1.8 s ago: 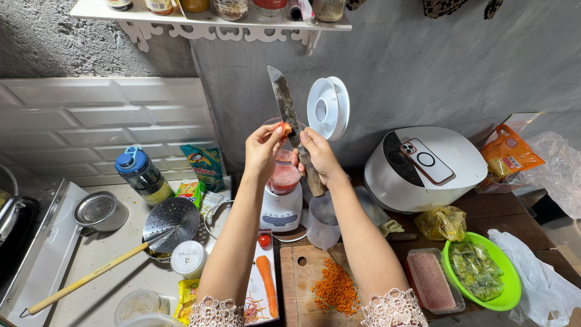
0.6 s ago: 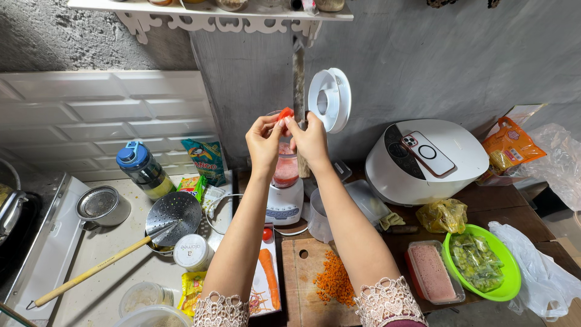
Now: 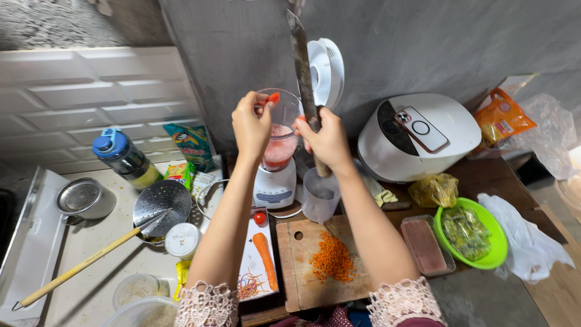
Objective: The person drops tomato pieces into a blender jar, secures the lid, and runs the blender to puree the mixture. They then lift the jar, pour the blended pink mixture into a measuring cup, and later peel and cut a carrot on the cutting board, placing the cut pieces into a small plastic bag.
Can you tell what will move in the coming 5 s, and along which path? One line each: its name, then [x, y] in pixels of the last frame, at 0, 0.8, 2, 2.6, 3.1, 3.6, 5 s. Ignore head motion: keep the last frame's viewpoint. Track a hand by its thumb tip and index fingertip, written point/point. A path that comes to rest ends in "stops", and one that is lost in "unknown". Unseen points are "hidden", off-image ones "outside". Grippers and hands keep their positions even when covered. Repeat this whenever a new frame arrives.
large kitchen knife: [307, 95] [392, 230] [393, 228] [386, 208] [280, 108] [284, 117] [270, 106]
tomato piece: [273, 97] [274, 107] [271, 110] [266, 105] [283, 107] [281, 102] [269, 104]
right hand: [297, 120]/[301, 120] [380, 234]/[382, 237] [379, 231]/[381, 235] [385, 213]/[379, 209] [291, 127]/[297, 101] [285, 109]/[286, 100] [275, 110]/[271, 97]

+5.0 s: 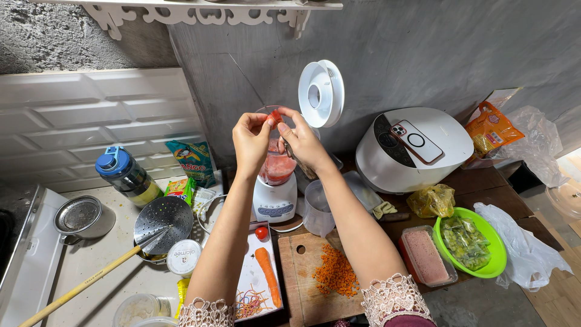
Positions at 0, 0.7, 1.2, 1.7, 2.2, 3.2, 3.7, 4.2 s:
large kitchen knife: [274, 120] [267, 112] [271, 110] [280, 119] [291, 90] [381, 255] [371, 251] [371, 251]
left hand: [270, 118]/[267, 118] [271, 120]/[271, 122] [270, 122]/[269, 121] [262, 118]/[261, 116] [269, 105]/[266, 97] [285, 235]/[271, 208] [273, 293]/[265, 267] [246, 324]/[235, 306]
right hand: [279, 124]/[276, 112] [275, 118]/[274, 114] [274, 111]/[277, 116] [279, 112]/[285, 118] [299, 88]/[300, 70] [377, 266]/[386, 253] [369, 298]/[375, 284] [359, 301]/[360, 285]

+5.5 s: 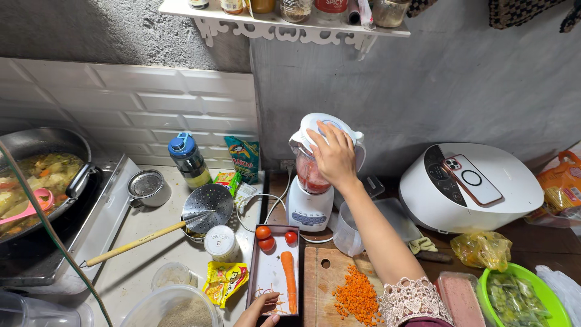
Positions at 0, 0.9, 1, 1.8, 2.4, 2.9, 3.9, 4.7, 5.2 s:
white blender lid: [327, 133] [329, 137] [329, 138] [328, 140] [330, 140] [329, 140] [327, 144] stops
left hand: [278, 315]/[277, 296] [351, 148]/[324, 106] [351, 150]/[322, 106] [352, 154]/[315, 104] [354, 154]/[317, 106] [353, 153]/[317, 106] [279, 157]/[272, 150] [296, 177]/[291, 180] [295, 174]/[294, 181]
right hand: [312, 147]/[309, 130] [356, 190]/[357, 177] [351, 208]/[352, 196] [307, 224]/[334, 212] [307, 224]/[335, 213] [296, 222]/[336, 214] [314, 238]/[335, 224] [306, 220]/[310, 211] [311, 214]/[310, 212]

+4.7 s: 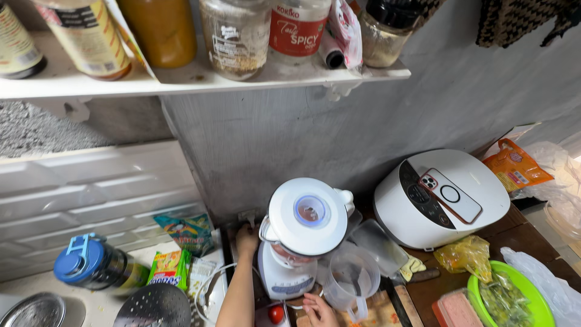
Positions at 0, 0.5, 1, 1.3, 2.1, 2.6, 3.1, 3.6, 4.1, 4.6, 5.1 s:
left hand: [258, 221]/[252, 225] [256, 216]/[256, 224] [258, 218]/[260, 226] [256, 217]/[259, 223] [256, 233]/[259, 240] [256, 224]/[260, 229] [255, 223]/[259, 227] [256, 219]/[260, 223] [257, 219]/[248, 215] [306, 264]/[275, 238] [308, 267]/[270, 236]
right hand: [295, 294]/[295, 277] [296, 280]/[294, 275] [292, 277]/[291, 274] [291, 277]/[290, 277] [292, 274]/[293, 279] [291, 274]/[292, 277] [291, 273]/[292, 277] [291, 270]/[293, 275] [307, 291]/[307, 288] [329, 202]/[331, 202] [342, 213]/[340, 211]

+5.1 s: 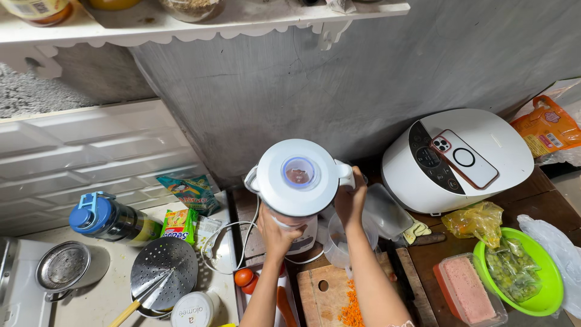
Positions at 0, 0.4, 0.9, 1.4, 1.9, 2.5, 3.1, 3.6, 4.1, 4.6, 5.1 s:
clear plastic measuring cup: [346, 242] [346, 242] [346, 242] [346, 242] [346, 242] [346, 242] [346, 242] [357, 242] [356, 240] [390, 210] [378, 194]
left hand: [305, 230]/[268, 200] [243, 195]/[212, 170] [301, 185]/[287, 149] [311, 197]/[269, 142] [306, 191]/[254, 140] [256, 285]/[231, 270] [282, 291]/[265, 272] [279, 289]/[264, 270] [285, 284]/[271, 265] [282, 285]/[270, 267] [281, 280]/[268, 264]
right hand: [340, 178]/[338, 176] [302, 252]/[320, 230] [279, 245]/[313, 221] [280, 246]/[312, 223] [278, 273]/[304, 243] [285, 302]/[305, 266] [295, 301]/[316, 266] [340, 269]/[364, 267] [382, 248]/[380, 254] [408, 217]/[409, 220] [368, 227]/[387, 218]

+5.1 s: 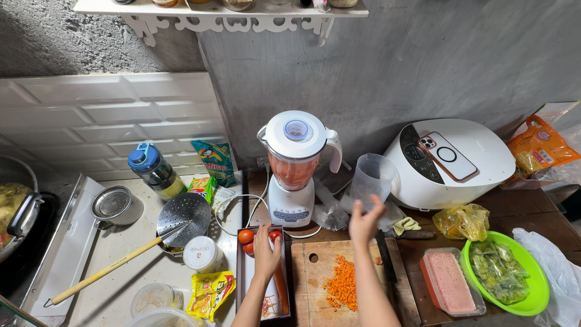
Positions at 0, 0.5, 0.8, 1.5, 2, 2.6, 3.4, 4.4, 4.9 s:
left hand: [278, 237]/[270, 222] [278, 213]/[266, 193] [278, 212]/[267, 199] [276, 212]/[268, 203] [276, 212]/[267, 204] [276, 212]/[267, 204] [277, 216]/[265, 198] [268, 171]/[265, 168] [273, 166]/[273, 165]
right hand: [357, 199]/[375, 194] [289, 207]/[313, 178] [290, 209]/[314, 182] [292, 211]/[316, 184] [293, 210]/[316, 184] [293, 212]/[316, 185] [295, 210]/[312, 183] [283, 203]/[310, 190] [288, 205]/[296, 202]

